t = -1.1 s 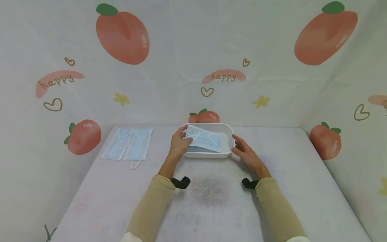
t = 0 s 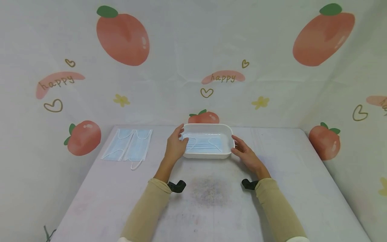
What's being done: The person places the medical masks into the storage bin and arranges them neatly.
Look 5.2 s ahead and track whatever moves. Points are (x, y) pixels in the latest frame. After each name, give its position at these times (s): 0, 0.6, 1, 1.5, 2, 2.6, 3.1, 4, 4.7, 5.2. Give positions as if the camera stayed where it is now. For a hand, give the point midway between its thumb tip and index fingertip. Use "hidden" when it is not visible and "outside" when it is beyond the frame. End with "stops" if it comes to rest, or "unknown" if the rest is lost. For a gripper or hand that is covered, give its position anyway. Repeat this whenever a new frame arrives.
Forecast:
light blue medical mask: (138, 145) (138, 145) (138, 145) (138, 145) (138, 145) (138, 145) (138, 145) (139, 145) (144, 146) (147, 146)
left hand: (183, 131) (182, 134) (178, 137) (168, 140) (157, 143) (146, 144) (138, 147) (131, 152) (132, 153) (132, 147)

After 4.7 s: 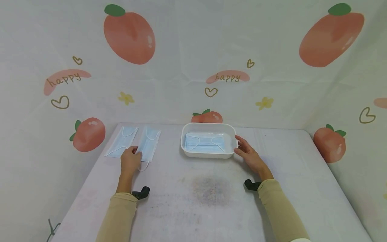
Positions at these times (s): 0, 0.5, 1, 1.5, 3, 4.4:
light blue medical mask: (148, 144) (151, 144) (152, 142) (155, 139) (179, 133) (206, 140)
left hand: (135, 151) (136, 144) (135, 141) (135, 136) (158, 128) (187, 131)

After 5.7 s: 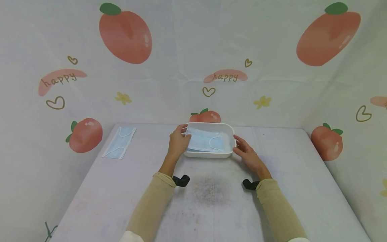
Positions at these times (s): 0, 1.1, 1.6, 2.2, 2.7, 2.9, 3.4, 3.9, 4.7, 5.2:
left hand: (187, 130) (175, 126) (171, 130) (159, 135) unknown

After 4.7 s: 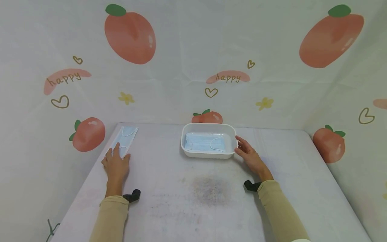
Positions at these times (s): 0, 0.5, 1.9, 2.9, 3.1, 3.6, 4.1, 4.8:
light blue medical mask: (123, 141) (124, 141) (125, 142) (124, 142) (125, 141) (127, 139) (131, 136) (141, 131)
left hand: (118, 150) (114, 149) (112, 152) (115, 151) (114, 149) (112, 146) (115, 141) (122, 135)

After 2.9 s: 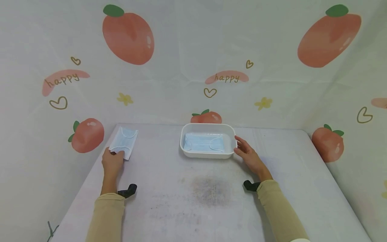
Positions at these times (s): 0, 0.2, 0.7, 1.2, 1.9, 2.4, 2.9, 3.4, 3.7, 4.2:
light blue medical mask: (123, 143) (124, 142) (126, 140) (130, 137) (139, 132) (152, 129) (164, 129) (175, 129) (179, 130) (190, 132)
left hand: (114, 151) (113, 150) (111, 146) (114, 142) (121, 136) (132, 132) (143, 131) (154, 129) (159, 129) (170, 130)

